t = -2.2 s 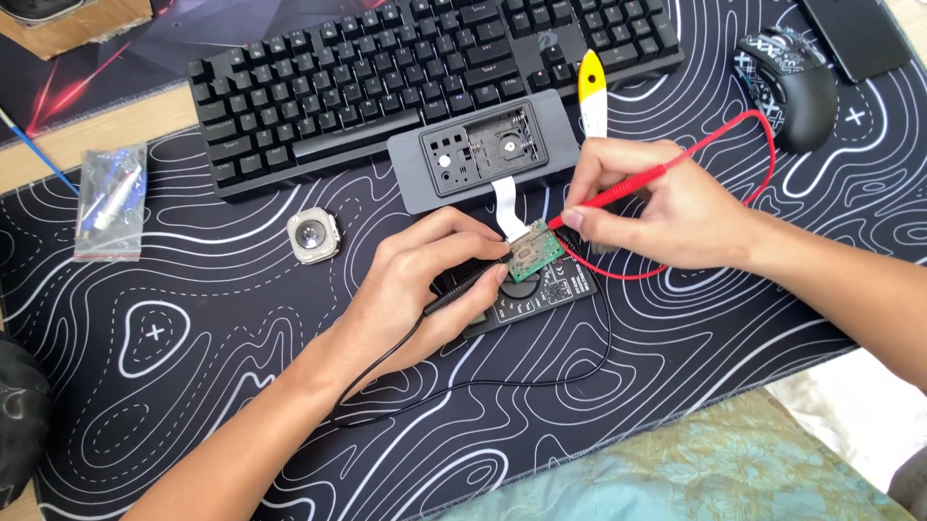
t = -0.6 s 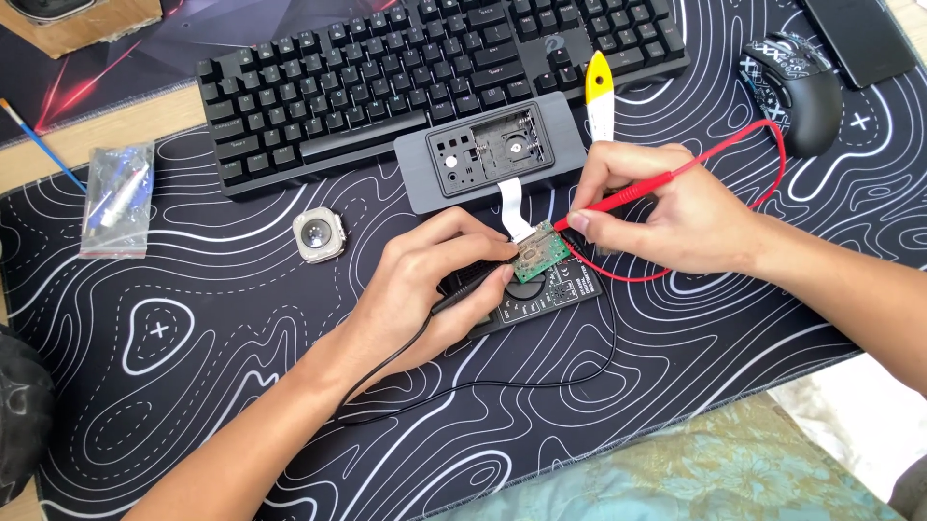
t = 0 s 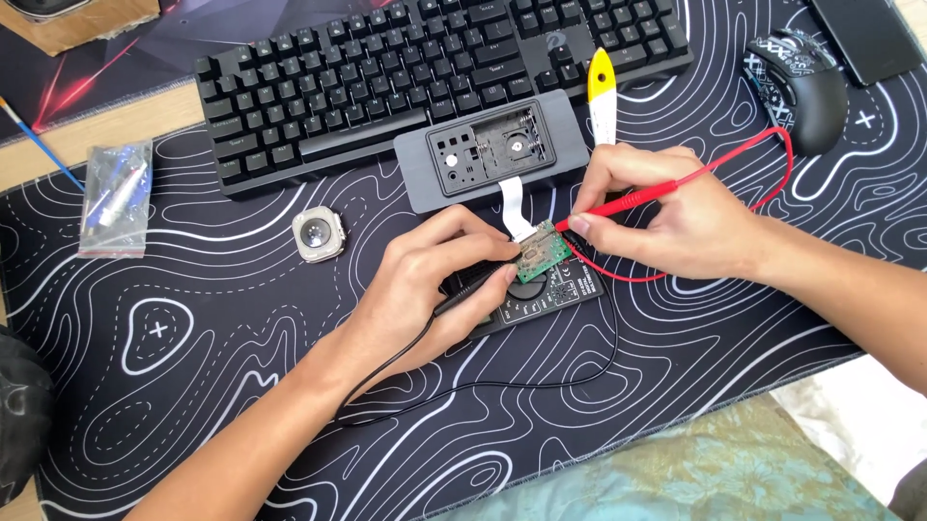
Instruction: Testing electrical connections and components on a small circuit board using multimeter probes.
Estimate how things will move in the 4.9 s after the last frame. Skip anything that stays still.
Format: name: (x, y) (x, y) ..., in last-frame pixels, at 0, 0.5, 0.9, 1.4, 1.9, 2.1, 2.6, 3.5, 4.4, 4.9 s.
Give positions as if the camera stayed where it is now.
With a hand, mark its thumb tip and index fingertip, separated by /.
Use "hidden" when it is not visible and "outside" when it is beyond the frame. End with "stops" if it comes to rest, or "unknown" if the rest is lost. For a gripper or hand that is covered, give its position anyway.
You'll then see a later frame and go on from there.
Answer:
left hand: (504, 268)/(521, 261) (503, 270)/(517, 265) (509, 269)/(522, 262) (513, 272)/(525, 263) (506, 270)/(524, 260) (511, 267)/(528, 255) (517, 270)/(526, 249) (512, 274)/(520, 255) (523, 270)/(528, 249) (524, 274)/(529, 253)

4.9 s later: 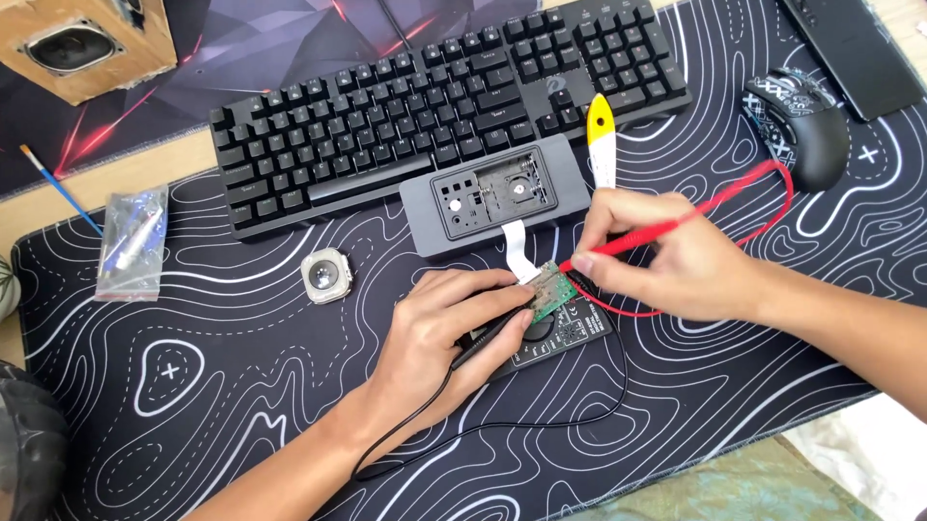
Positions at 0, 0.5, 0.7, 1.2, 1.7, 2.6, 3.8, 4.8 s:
red multimeter probe: (620, 245) (621, 257) (622, 258) (621, 260) (621, 260) (622, 261) (624, 256) (582, 280)
right hand: (575, 263)/(583, 263) (574, 271)/(591, 270) (577, 271)/(590, 272) (575, 274)/(588, 275) (576, 275)/(586, 272) (577, 274)/(585, 270) (580, 272)/(588, 267) (565, 366)/(544, 269)

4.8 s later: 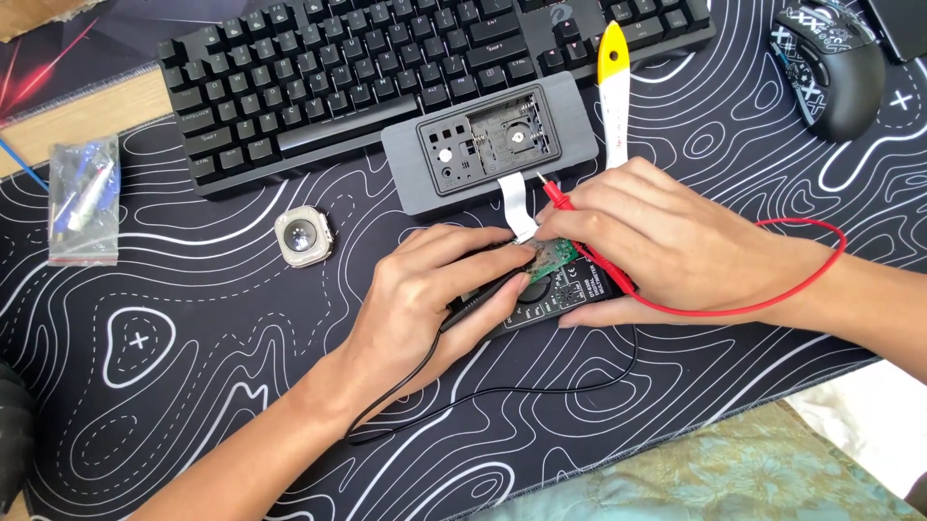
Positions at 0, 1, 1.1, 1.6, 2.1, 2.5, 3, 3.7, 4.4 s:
red multimeter probe: (585, 239) (610, 217) (618, 206) (626, 221) (627, 214) (627, 218) (631, 217) (631, 215) (630, 204)
right hand: (564, 331)/(544, 227) (585, 307)/(551, 204) (604, 240)/(558, 190) (592, 253)/(568, 231) (589, 243)/(574, 226) (589, 250)/(577, 231) (593, 247)/(585, 230) (591, 245)/(582, 226) (584, 244)/(580, 224)

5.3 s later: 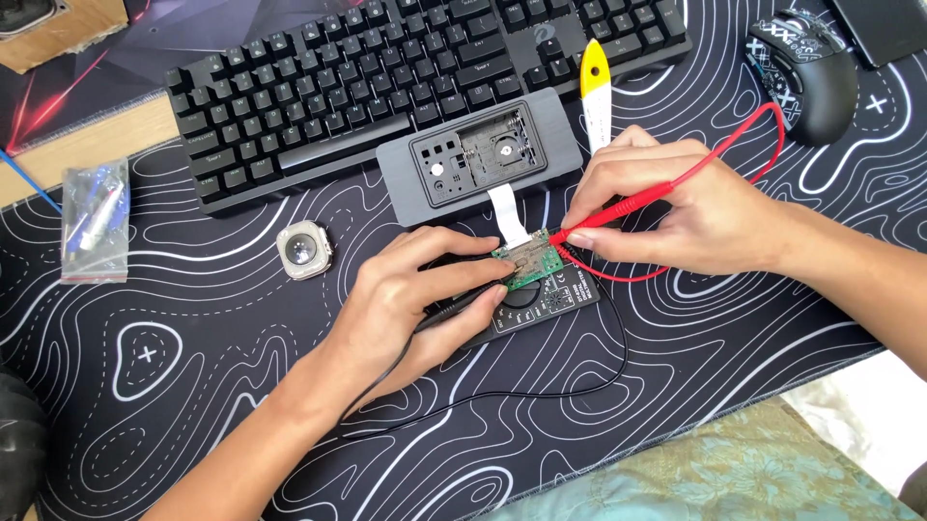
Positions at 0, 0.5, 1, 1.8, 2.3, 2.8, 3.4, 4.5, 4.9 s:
right hand: (574, 248)/(568, 233) (574, 248)/(566, 231) (575, 249)/(567, 232) (572, 243)/(566, 228) (573, 245)/(562, 231) (574, 244)/(565, 229) (575, 250)/(564, 233) (577, 249)/(570, 231) (582, 242)/(555, 219)

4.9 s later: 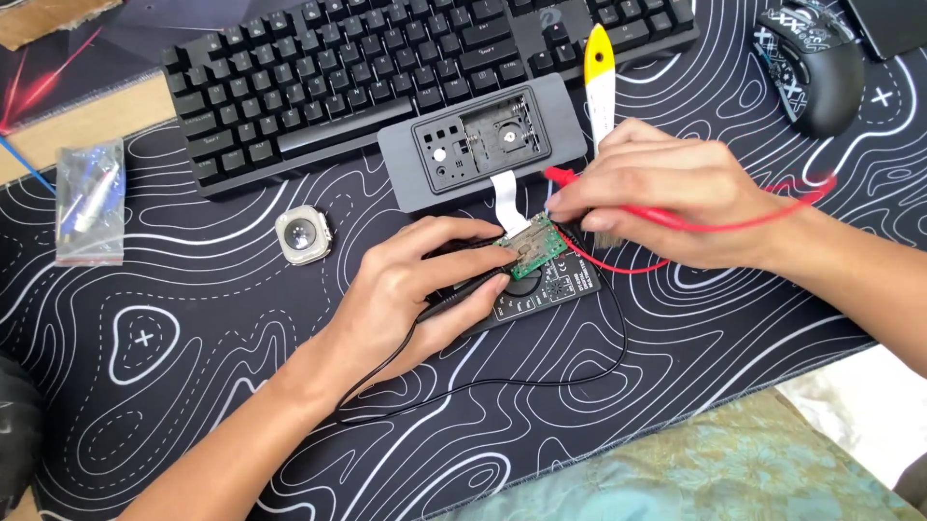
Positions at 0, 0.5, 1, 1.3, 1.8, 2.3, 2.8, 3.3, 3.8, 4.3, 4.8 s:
red multimeter probe: (616, 198) (574, 229) (574, 230) (590, 210) (614, 204) (614, 194) stops
right hand: (584, 229)/(557, 206) (548, 272)/(534, 220) (546, 274)/(537, 223) (565, 241)/(533, 198) (574, 228)/(559, 216) (572, 218)/(559, 206) (572, 221)/(561, 211) stops

